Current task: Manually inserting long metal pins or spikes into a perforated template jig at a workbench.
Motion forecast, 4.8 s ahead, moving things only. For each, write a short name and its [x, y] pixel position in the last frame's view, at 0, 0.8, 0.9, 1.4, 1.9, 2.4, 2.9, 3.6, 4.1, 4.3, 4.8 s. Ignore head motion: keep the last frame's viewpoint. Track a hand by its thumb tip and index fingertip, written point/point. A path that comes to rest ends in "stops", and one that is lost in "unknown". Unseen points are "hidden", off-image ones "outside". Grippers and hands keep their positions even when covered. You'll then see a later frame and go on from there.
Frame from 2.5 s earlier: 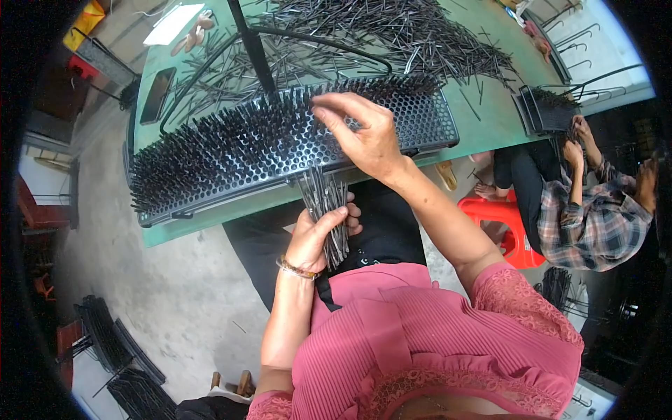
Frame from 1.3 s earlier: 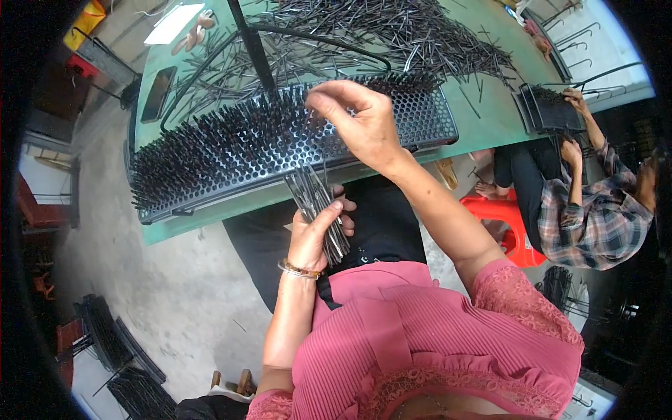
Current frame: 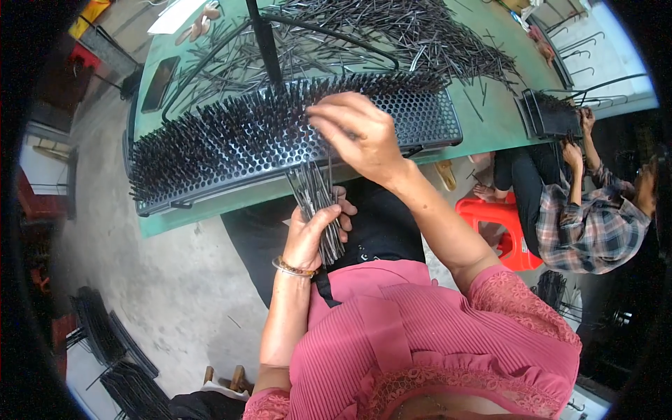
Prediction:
bundle of long metal pins: [319, 210] [317, 214] [315, 214] [312, 214] [317, 214] [313, 222] [311, 223] [310, 223] [324, 221] stops
left hand: [335, 206]/[341, 192] [333, 206]/[335, 195] [331, 208]/[333, 196] [329, 208]/[329, 189] [341, 215]/[340, 196] [334, 219]/[332, 195] [333, 221]/[332, 197] [332, 222]/[330, 204] [348, 228]/[347, 196] [353, 224]/[350, 191] [348, 217]/[346, 196]
right hand: [320, 122]/[317, 110] [305, 124]/[302, 97] [306, 125]/[304, 98] [307, 136]/[301, 120] [321, 168]/[318, 169] [294, 117]/[291, 108] [285, 143]/[287, 133] [295, 143]/[294, 131] [326, 165]/[312, 153] [338, 151]/[328, 142] [304, 126]/[297, 109]

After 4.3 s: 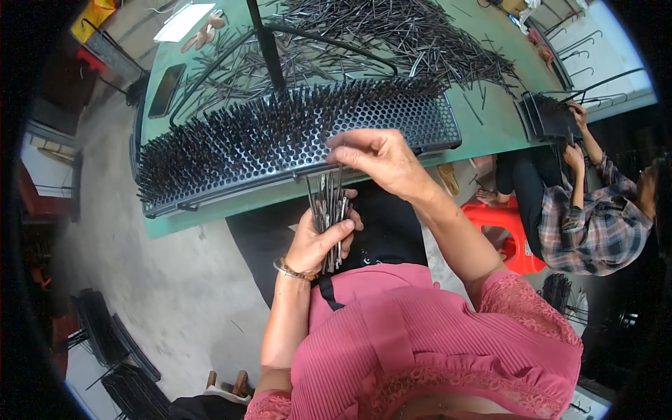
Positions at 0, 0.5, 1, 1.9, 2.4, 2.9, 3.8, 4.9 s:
bundle of long metal pins: [330, 218] [327, 219] [324, 218] [335, 220] [331, 217] [355, 202] [362, 195] [348, 195]
left hand: [354, 225]/[352, 194] [349, 219]/[347, 199] [347, 217]/[342, 209] [353, 215]/[353, 202] [348, 211]/[352, 200] [377, 206]/[378, 196] [381, 193]/[382, 181] [362, 181]/[366, 178]
right hand: [339, 154]/[329, 146] [305, 130]/[299, 114] [301, 156]/[297, 141] [326, 116]/[324, 107] [312, 139]/[305, 123] [358, 161]/[354, 165] [387, 85]/[385, 73] [375, 124]/[366, 119]

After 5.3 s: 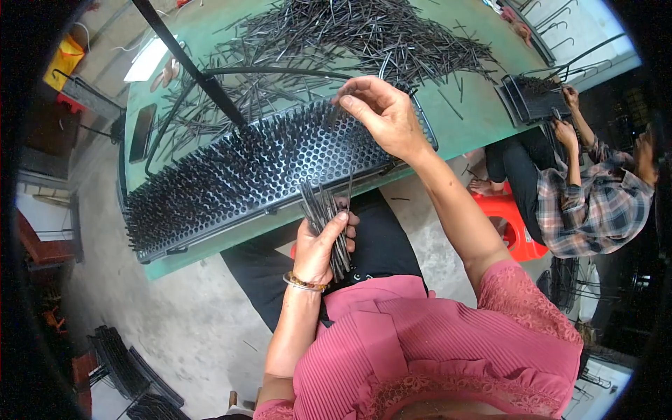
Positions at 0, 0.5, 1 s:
right hand: [344, 102]/[341, 91] [336, 113]/[331, 102] [331, 127]/[330, 115]

